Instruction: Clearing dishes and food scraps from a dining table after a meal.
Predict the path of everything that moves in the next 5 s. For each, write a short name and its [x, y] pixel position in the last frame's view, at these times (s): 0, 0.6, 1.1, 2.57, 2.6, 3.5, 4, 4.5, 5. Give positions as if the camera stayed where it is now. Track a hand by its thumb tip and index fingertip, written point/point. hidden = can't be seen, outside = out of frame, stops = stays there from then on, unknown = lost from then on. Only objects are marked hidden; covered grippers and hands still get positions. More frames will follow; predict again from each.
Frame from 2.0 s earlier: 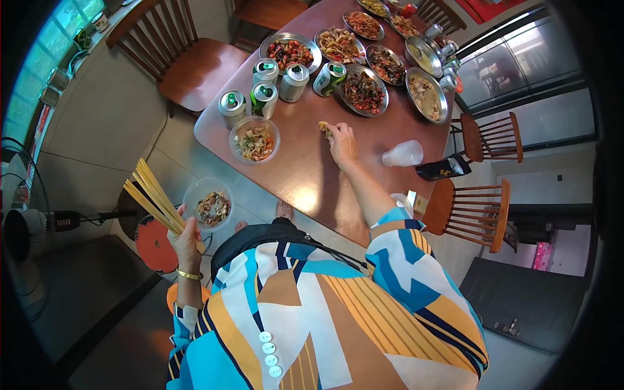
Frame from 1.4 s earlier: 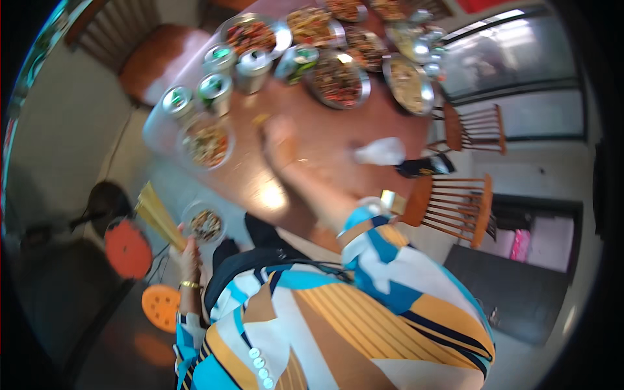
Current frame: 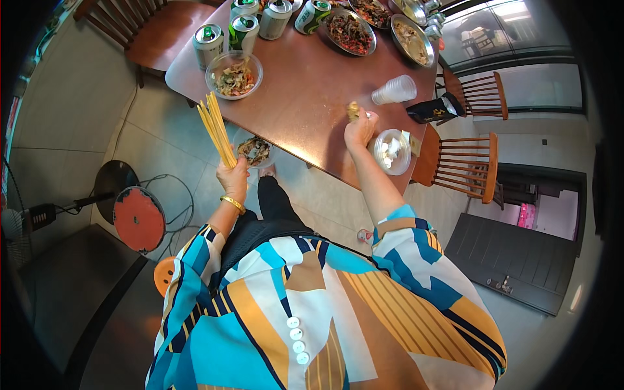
bundle of wooden chopsticks: [218, 134] [217, 134] [212, 136] [197, 140] [197, 139] [206, 133] [156, 144] [129, 148] [125, 123]
clear plastic bowl: [253, 149] [253, 149] [251, 148] [237, 145] [237, 144] [241, 149] [203, 156] [183, 140] [193, 115]
soiled crumpled tissue: [354, 110] [261, 137] [296, 100] [267, 73] [265, 81] [254, 140] [216, 149] [279, 89] [292, 89]
left hand: [242, 156]/[233, 146] [244, 158]/[235, 148] [241, 156]/[230, 147] [230, 155]/[218, 147] [230, 155]/[218, 147] [233, 156]/[221, 145] [187, 170]/[176, 157] [170, 158]/[159, 146] [173, 134]/[161, 122]
right hand: [350, 115]/[353, 108] [277, 138]/[273, 128] [303, 107]/[298, 103] [271, 75]/[268, 70] [267, 86]/[264, 81] [259, 145]/[258, 140] [224, 142]/[223, 140] [286, 82]/[280, 84] [290, 87]/[294, 89]

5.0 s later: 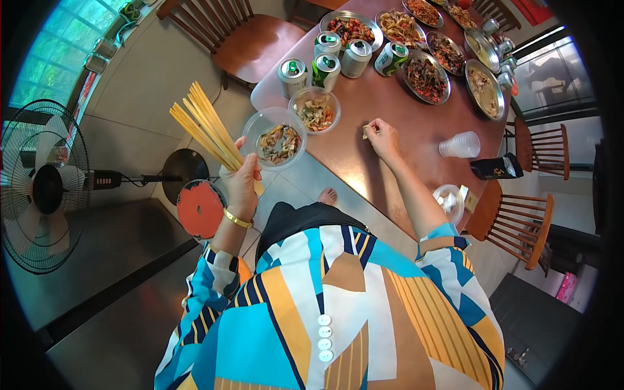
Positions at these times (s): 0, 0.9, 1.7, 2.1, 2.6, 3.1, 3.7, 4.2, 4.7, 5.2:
bundle of wooden chopsticks: [212, 133] [218, 78] [366, 68] [374, 152] [387, 148] [414, 124] [430, 16] [263, 38] [232, 75] [233, 76]
clear plastic bowl: [274, 139] [273, 103] [358, 62] [395, 84] [414, 72] [433, 51] [421, 53] [308, 89] [276, 119] [281, 116]
clear plastic bowl of food scraps: [315, 111] [315, 111] [356, 119] [386, 113] [402, 109] [402, 97] [400, 102] [353, 129] stops
soiled crumpled tissue: [367, 131] [385, 153] [385, 153] [385, 153] [385, 153] [385, 153] [385, 153] [385, 153] [386, 151] [418, 164]
left hand: [254, 153]/[244, 139] [247, 110]/[244, 92] [331, 73]/[346, 49] [359, 94]/[389, 90] [377, 85]/[406, 85] [389, 60]/[423, 53] [384, 40]/[400, 21] [279, 87]/[285, 69] [248, 119]/[252, 103] [257, 117]/[259, 100]
right hand: [367, 126]/[370, 128] [350, 120]/[356, 122] [362, 135]/[379, 115] [385, 128]/[391, 104] [398, 121]/[407, 99] [407, 109]/[414, 94] [399, 128]/[422, 108] [353, 145]/[368, 130] [375, 157]/[379, 152] [417, 170]/[427, 167]

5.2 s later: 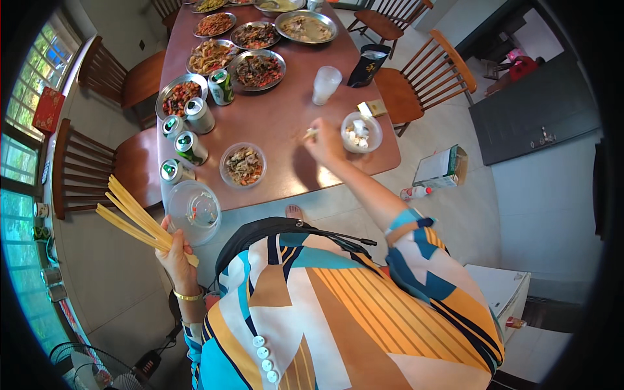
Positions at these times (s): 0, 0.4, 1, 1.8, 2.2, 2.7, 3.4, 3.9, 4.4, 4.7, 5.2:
bundle of wooden chopsticks: [140, 220] [143, 208] [135, 244] [272, 143] [394, 114] [427, 73] [434, 38] [454, 39] [462, 42] [478, 51] [485, 56]
clear plastic bowl: [193, 212] [197, 201] [183, 234] [334, 175] [420, 153] [442, 103] [443, 57] [454, 50] [461, 49] [466, 50] [466, 46]
clear plastic bowl of food scraps: [243, 166] [243, 166] [245, 165] [427, 204] [458, 197] [480, 156] [495, 109] [491, 91] [487, 77] [479, 65] [463, 39]
soiled crumpled tissue: [310, 134] [357, 129] [365, 136] [365, 136] hidden hidden hidden hidden hidden hidden hidden
left hand: [180, 229]/[170, 216] [182, 221]/[170, 208] [173, 254]/[161, 241] [313, 183]/[303, 161] [414, 157]/[406, 141] [439, 104]/[432, 92] [442, 58]/[437, 50] [458, 51]/[451, 45] [465, 53]/[459, 48] [474, 57]/[469, 53] [476, 55]/[472, 53]
right hand: [315, 137]/[318, 127] [351, 137]/[356, 127] [268, 163]/[262, 159] [416, 213]/[411, 207] [448, 209]/[442, 203] [468, 168]/[465, 166] [487, 124]/[484, 121] [485, 104]/[481, 102] [483, 89]/[479, 87] [474, 74]/[470, 73] [455, 45]/[451, 44]

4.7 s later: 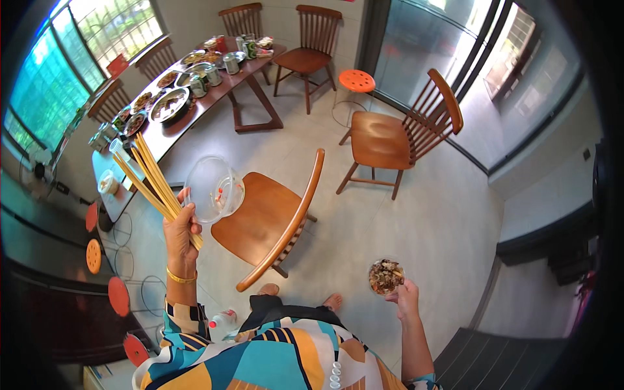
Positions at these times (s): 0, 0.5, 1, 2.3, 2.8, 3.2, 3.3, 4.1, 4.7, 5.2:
bundle of wooden chopsticks: [151, 183] [143, 196] [199, 117] [191, 42] [220, 53] [255, 53] [262, 54] [293, 45] [301, 52] [298, 55]
clear plastic bowl: [215, 190] [203, 178] [250, 110] [218, 45] [228, 59] [260, 60] [266, 61] [285, 52] [291, 55] [289, 58]
clear plastic bowl of food scraps: [386, 276] [389, 204] [391, 137] [310, 35] [274, 28] [254, 34] [251, 36] [236, 41] stops
left hand: [191, 204]/[187, 191] [191, 201]/[181, 191] [239, 121]/[229, 117] [213, 45]/[206, 48] [233, 55]/[222, 62] [266, 55]/[256, 62] [273, 56]/[265, 62] [295, 46]/[291, 53] [301, 51]/[297, 58] [299, 54]/[295, 61]
right hand: [398, 287]/[393, 280] [406, 210]/[397, 205] [406, 140]/[398, 138] [319, 32]/[314, 33] [282, 24]/[279, 26] [262, 31]/[260, 33] [257, 33]/[255, 36] [239, 36]/[236, 34] [231, 50]/[222, 50] [249, 51]/[233, 51]

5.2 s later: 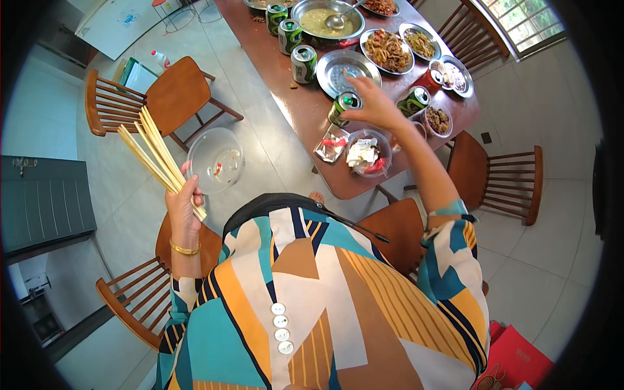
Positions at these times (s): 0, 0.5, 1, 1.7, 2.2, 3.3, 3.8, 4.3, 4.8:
bundle of wooden chopsticks: [158, 158] [159, 163] [146, 169] [144, 174] [144, 179] [111, 120] [113, 91] [113, 70] [136, 30]
clear plastic bowl: [215, 160] [214, 164] [197, 166] [188, 170] [197, 176] [143, 116] [145, 83] [148, 62] [165, 35]
green beer can: [344, 108] [379, 110] [390, 115] stops
silver and green beer can: [304, 64] [304, 64] [309, 65] [445, 77] [459, 111] [459, 105] stops
green beer can: [290, 37] [290, 37] [290, 37] [290, 37] [290, 37] [285, 39] outside outside outside
left hand: [195, 176]/[190, 164] [194, 179]/[189, 166] [178, 186]/[172, 174] [169, 185]/[165, 175] [181, 193]/[172, 183] [130, 129]/[129, 123] [131, 95]/[130, 93] [133, 70]/[131, 71] [150, 40]/[152, 36]
right hand: [348, 113]/[351, 78] [381, 111]/[380, 92] [310, 77]/[319, 46] [449, 80]/[460, 64] [457, 106]/[465, 101] [293, 40]/[311, 26] outside outside [281, 30]/[288, 15]

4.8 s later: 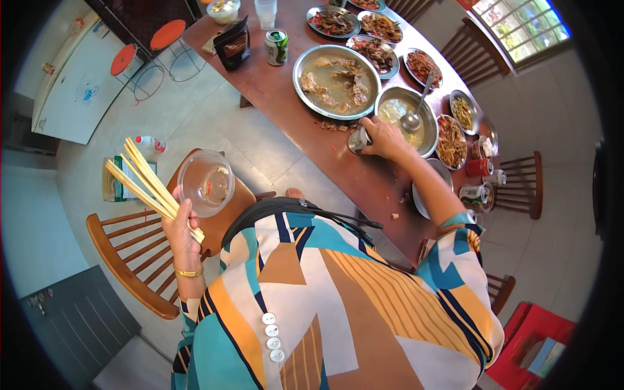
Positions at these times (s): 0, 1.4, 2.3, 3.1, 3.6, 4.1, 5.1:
bundle of wooden chopsticks: [149, 185] [150, 200] [155, 199] [147, 208] [175, 176] [215, 189] [239, 166]
clear plastic bowl: [206, 182] [199, 192] [205, 196] [194, 205] [221, 191] [260, 197] [276, 187]
green beer can: [360, 139] [302, 23] stops
steel basin of meat soup: [336, 82] [336, 82] [331, 80] [321, 65] stops
white crumpled tissue: [485, 146] [485, 146] [485, 146] [485, 146] [485, 146] [485, 146] [500, 168]
left hand: [188, 200]/[180, 186] [185, 210]/[176, 199] [191, 214]/[183, 202] [178, 220]/[169, 208] [200, 200]/[196, 184] [244, 210]/[235, 195] [262, 192]/[255, 180]
right hand: [366, 150]/[365, 121] [348, 90]/[346, 98] [345, 111]/[343, 112] [321, 103]/[317, 105] [412, 204]/[409, 201] [493, 157]/[493, 156] [501, 174]/[501, 175]

